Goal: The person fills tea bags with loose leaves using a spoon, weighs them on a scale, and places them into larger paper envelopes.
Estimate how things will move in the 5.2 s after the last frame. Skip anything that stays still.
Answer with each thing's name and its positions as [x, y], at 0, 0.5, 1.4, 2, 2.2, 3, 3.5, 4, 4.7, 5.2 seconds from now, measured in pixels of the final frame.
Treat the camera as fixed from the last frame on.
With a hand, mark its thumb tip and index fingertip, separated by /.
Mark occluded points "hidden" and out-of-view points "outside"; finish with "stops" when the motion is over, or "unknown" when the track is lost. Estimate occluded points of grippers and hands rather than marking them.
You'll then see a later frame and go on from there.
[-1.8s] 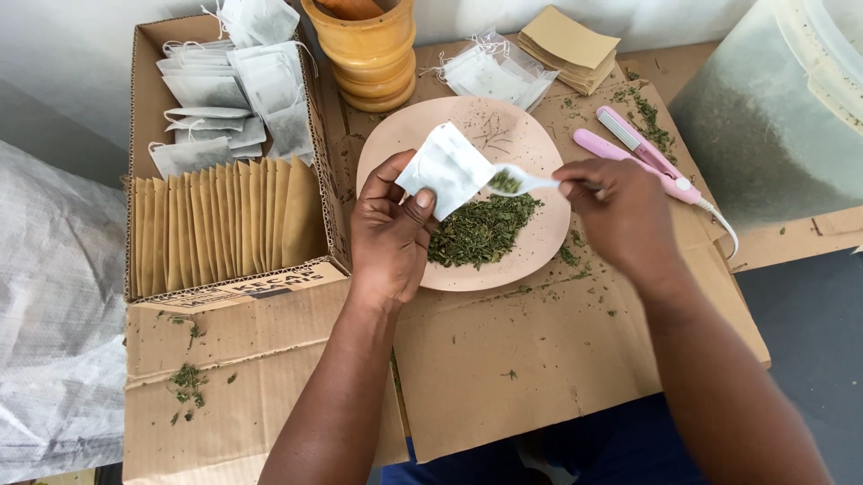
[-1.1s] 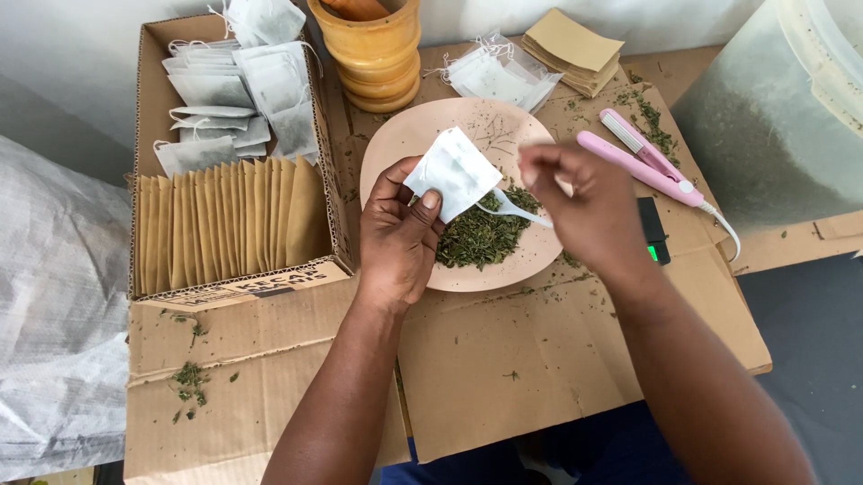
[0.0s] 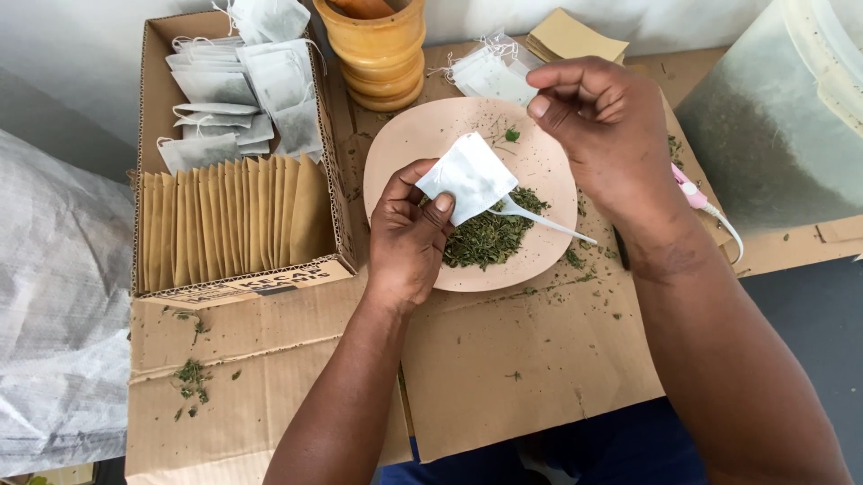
white tea bag: [468, 176] [451, 168] [456, 175] [456, 197] [453, 195] [460, 197] [470, 220] [470, 217] [498, 218] [490, 216]
white plastic spoon: [531, 217] [531, 217] [531, 217] [531, 217] [531, 217] [529, 211] [665, 214] stops
left hand: [448, 198]/[433, 164] [432, 192]/[416, 160] [449, 190]/[435, 167] [443, 185]/[444, 185] [431, 182]/[440, 181] [451, 192]/[445, 192] [467, 199]/[462, 196] [471, 203]/[462, 199] [507, 236]/[497, 199] [503, 217]/[497, 207]
right hand: [530, 103]/[527, 80] [530, 117]/[525, 105] [487, 170]/[485, 170] [480, 182]/[472, 164] [516, 179]/[509, 166] [520, 214]/[515, 195] [492, 210]/[488, 194] [490, 217]/[484, 204] [528, 211]/[535, 198] [682, 206]/[675, 194]

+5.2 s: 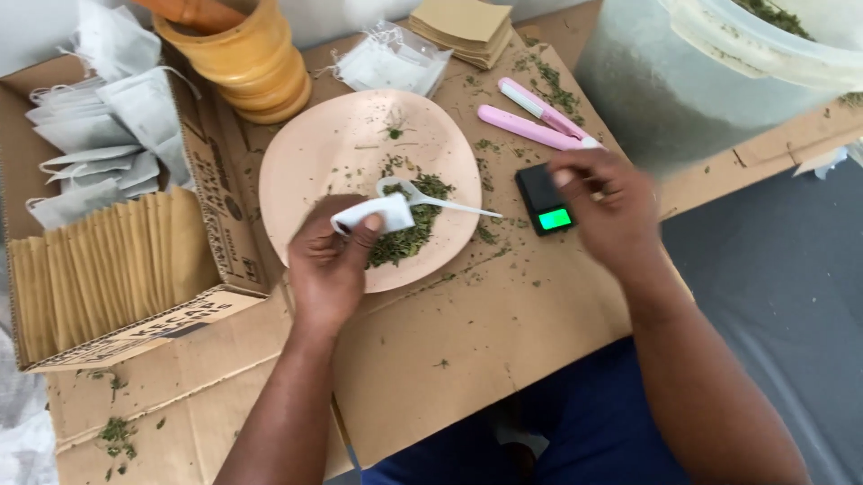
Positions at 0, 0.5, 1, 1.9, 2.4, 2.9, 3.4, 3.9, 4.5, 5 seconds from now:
white tea bag: [375, 216] [461, 180] [494, 168] [534, 176] [554, 173] [554, 176] stops
left hand: [382, 215]/[375, 206] [456, 185]/[448, 178] [486, 172]/[482, 164] [532, 181]/[527, 174] [534, 180]/[520, 159] [509, 173]/[503, 153] [503, 174]/[500, 156] [423, 143]/[424, 130] [436, 162]/[438, 150] [436, 161]/[438, 150]
right hand: [562, 168]/[552, 157] [606, 174]/[588, 166] [608, 211]/[581, 208] [564, 193]/[566, 161] [572, 185]/[573, 149] [583, 188]/[582, 157] [592, 181]/[591, 159] stops

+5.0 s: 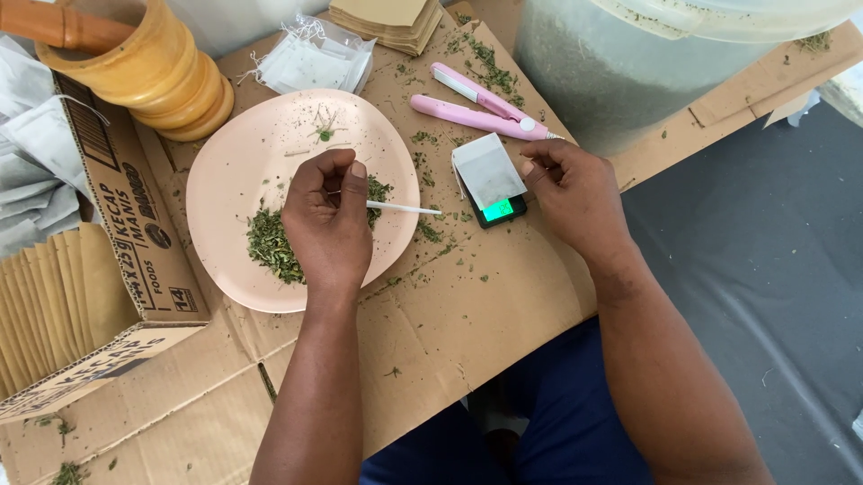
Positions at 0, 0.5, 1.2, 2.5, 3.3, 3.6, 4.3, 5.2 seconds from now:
white tea bag: [487, 170] [487, 170] [487, 170] [487, 162] [350, 180] [265, 192] [259, 206] [257, 207]
white plastic spoon: [372, 203] [372, 203] [372, 203] [372, 203] [372, 203] [372, 203] [356, 206] [352, 196]
left hand: [350, 165]/[352, 153] [349, 166]/[351, 154] [351, 166]/[353, 154] [364, 170]/[360, 156] [351, 182]/[339, 172] [255, 194]/[247, 189] [239, 209]/[239, 205] [229, 206]/[232, 205]
right hand: [530, 161]/[522, 148] [530, 159]/[523, 149] [530, 161]/[522, 148] [520, 160]/[505, 147] [440, 193]/[432, 182] [432, 185]/[425, 174] [376, 213]/[372, 199] [368, 200]/[367, 191]

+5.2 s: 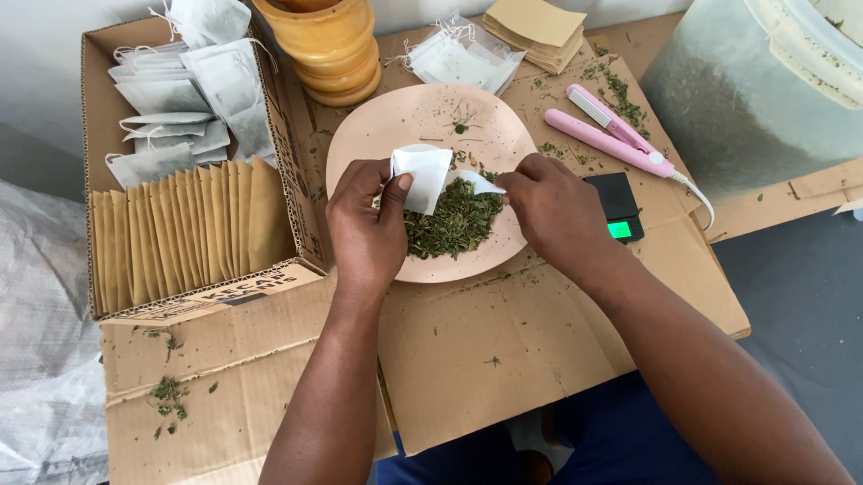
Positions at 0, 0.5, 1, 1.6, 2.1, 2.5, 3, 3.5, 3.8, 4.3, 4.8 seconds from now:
white tea bag: [422, 176] [423, 177] [423, 176] [423, 177] [423, 177] [428, 183] [439, 185] [442, 185] [442, 185] [425, 170] [444, 177]
white plastic spoon: [491, 187] [492, 189] [491, 189] [494, 191] [496, 191] [513, 152] [490, 140] [485, 140] [483, 147] [491, 181] hidden
left hand: [403, 170]/[405, 170] [402, 169]/[405, 172] [403, 170]/[405, 171] [403, 171]/[405, 171] [403, 171]/[403, 171] [410, 178]/[408, 180] [416, 184]/[422, 177] [418, 184]/[424, 177] [420, 185]/[424, 176] [404, 173]/[412, 169] [425, 176]/[433, 169]
right hand: [503, 195]/[500, 186] [507, 191]/[502, 184] [507, 191]/[501, 185] [513, 195]/[505, 187] [512, 194]/[503, 189] [537, 162]/[526, 149] [521, 150]/[508, 131] [516, 150]/[507, 130] [512, 157]/[502, 135] [513, 189]/[497, 182] [471, 181]/[465, 173]

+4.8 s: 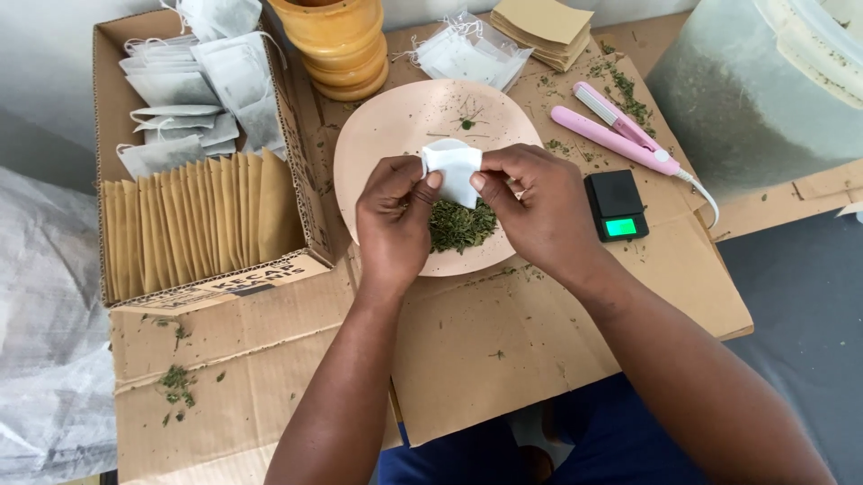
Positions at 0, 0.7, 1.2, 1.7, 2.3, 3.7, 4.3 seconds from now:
white tea bag: [452, 171] [459, 180] stops
left hand: [433, 170]/[441, 163] [455, 185]/[451, 165] [458, 187]/[456, 176] [466, 188]/[463, 176] [465, 189]/[464, 181] [457, 189]/[453, 178] [456, 189]/[454, 178]
right hand: [479, 175]/[472, 167] [488, 178]/[484, 179] [643, 176]/[624, 160] [648, 202]/[617, 184] [644, 201]/[616, 175] [657, 211]/[648, 173] [645, 219]/[640, 180]

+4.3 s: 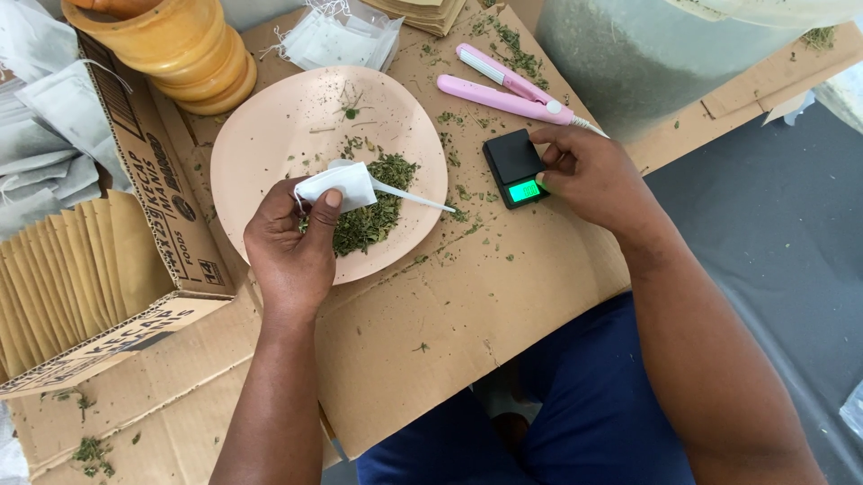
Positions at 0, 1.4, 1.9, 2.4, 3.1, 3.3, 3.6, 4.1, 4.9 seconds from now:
white tea bag: [337, 187] [510, 138] [534, 122] [540, 120] [539, 116] [545, 114] [541, 114] [538, 119] [526, 139]
left hand: [331, 192]/[327, 181] [501, 139]/[494, 129] [516, 143]/[519, 132] [516, 131]/[499, 112] [550, 136]/[518, 147] [559, 140]/[514, 144] [533, 131]/[510, 115] [523, 135]/[503, 96] [507, 158]/[492, 137]
right hand: [546, 178]/[535, 139] [532, 149]/[529, 111] [548, 135]/[549, 92] [563, 130]/[562, 89] [547, 136]/[550, 88] [552, 133]/[556, 81] [563, 128]/[558, 80] [561, 132]/[555, 83] [548, 142]/[547, 100]

